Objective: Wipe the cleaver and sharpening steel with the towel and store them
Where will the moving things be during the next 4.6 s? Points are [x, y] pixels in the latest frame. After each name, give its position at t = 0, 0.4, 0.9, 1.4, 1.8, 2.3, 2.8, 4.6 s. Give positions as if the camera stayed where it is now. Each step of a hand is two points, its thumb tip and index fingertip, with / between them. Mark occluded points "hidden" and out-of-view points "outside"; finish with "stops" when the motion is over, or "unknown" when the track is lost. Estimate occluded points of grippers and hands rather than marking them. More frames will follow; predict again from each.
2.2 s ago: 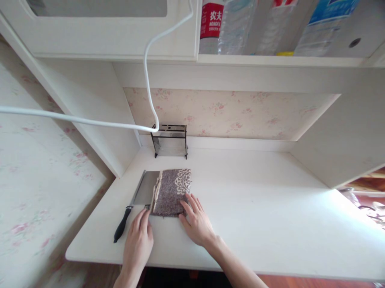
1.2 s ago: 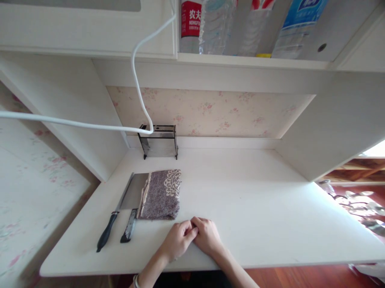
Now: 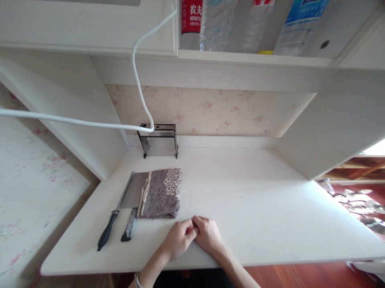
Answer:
left hand: [196, 229]/[189, 236] [196, 229]/[189, 236] [196, 229]/[190, 236] [196, 228]/[190, 236] [196, 229]/[190, 236] [196, 228]/[190, 236] [196, 228]/[190, 237] [138, 132]/[141, 133]
right hand: [197, 229]/[195, 230] [198, 230]/[195, 231] [197, 229]/[194, 230] [197, 229]/[195, 230] [197, 230]/[195, 230] [197, 229]/[195, 230] [197, 229]/[194, 230] [169, 145]/[174, 137]

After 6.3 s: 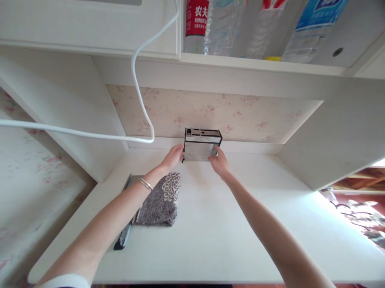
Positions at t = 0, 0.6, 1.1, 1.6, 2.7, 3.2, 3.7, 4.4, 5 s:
brown patterned towel: [161, 200] [158, 198] [175, 206] [220, 217] [229, 219] [224, 231] [218, 245] [221, 207] [227, 201]
steel cleaver with dark handle: [132, 192] [132, 192] [126, 207] [129, 207] [188, 214] [203, 224] [205, 220] [201, 233] [196, 225]
left hand: [183, 147]/[185, 146] [124, 236]/[123, 234] [129, 232]/[124, 230] [135, 229]/[128, 238] [193, 265]/[189, 260] [207, 286]/[199, 276] [204, 280]/[204, 260] [186, 279]/[193, 261] [178, 252]/[185, 236]
right hand: [209, 158]/[213, 147] [149, 230]/[152, 204] [183, 225]/[174, 216] [226, 228]/[226, 219] [242, 224]/[231, 223] unknown

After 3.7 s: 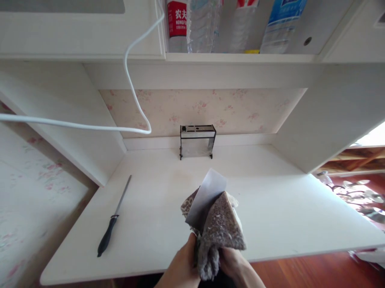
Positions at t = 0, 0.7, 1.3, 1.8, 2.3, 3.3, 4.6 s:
brown patterned towel: [218, 228] [219, 195] [224, 189] [263, 181] [195, 213] [216, 188] [254, 218]
steel cleaver with dark handle: [203, 204] [200, 217] [196, 211] [187, 201] [189, 186] [193, 224] [199, 198]
left hand: [207, 261]/[207, 244] [191, 263]/[197, 247] [183, 241]/[188, 226] [181, 231]/[179, 226] [177, 223]/[183, 235] [182, 236]/[186, 250] [196, 217]/[194, 212]
right hand: [208, 233]/[204, 227] [213, 195]/[213, 190] [218, 187]/[220, 181] [259, 179]/[257, 174] [193, 220]/[197, 205] [211, 188]/[214, 180] [260, 227]/[255, 226]

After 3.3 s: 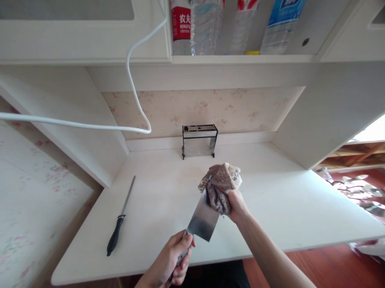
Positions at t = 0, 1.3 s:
brown patterned towel: [221, 186] [258, 214]
steel cleaver with dark handle: [203, 219] [202, 195]
left hand: [191, 232]/[194, 245] [202, 215]/[199, 210]
right hand: [216, 186]/[219, 178] [265, 222]/[259, 221]

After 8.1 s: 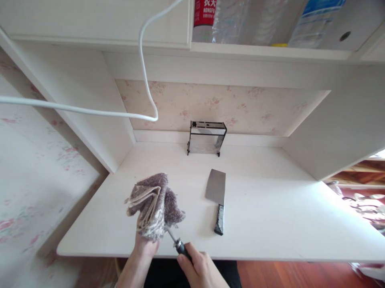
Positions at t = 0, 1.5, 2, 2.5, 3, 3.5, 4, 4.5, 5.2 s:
brown patterned towel: hidden hidden [191, 239] [269, 218] [273, 218] [268, 218] stops
steel cleaver with dark handle: [217, 193] [217, 193] [217, 193] [217, 193] [217, 193] [217, 192] [231, 170] [234, 115] [225, 114]
black-handled sharpening steel: [176, 241] [193, 207] stops
right hand: [178, 255]/[183, 263] [197, 210]/[195, 214] [214, 251]/[203, 209] [283, 217]/[284, 208] [263, 215]/[257, 210] [232, 221]/[220, 217] [238, 168]/[238, 170] [242, 108]/[245, 107] [229, 103]/[232, 102]

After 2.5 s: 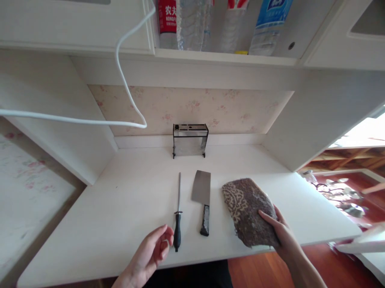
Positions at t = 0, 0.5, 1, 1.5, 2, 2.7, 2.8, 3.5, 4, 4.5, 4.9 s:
steel cleaver with dark handle: [202, 194] [202, 194] [201, 193] [212, 170] [210, 117] [202, 116] [202, 116] [199, 131] [201, 126] stops
left hand: [169, 224]/[173, 232] [167, 220]/[170, 228] [168, 227]/[171, 235] [169, 225]/[172, 235] [167, 224]/[171, 233] [166, 221]/[171, 232] [167, 221]/[171, 232] [166, 220]/[170, 232] [167, 222]/[170, 233] [175, 225]/[180, 226] [186, 214]/[183, 220]
right hand: [260, 210]/[263, 201] [242, 211]/[237, 206] [215, 221]/[204, 218] [216, 167]/[217, 169] [213, 110]/[217, 109] [204, 106]/[207, 104] [203, 104]/[207, 103] [194, 122]/[197, 122] [206, 140]/[212, 136] [228, 188]/[226, 189] [229, 188]/[226, 188]

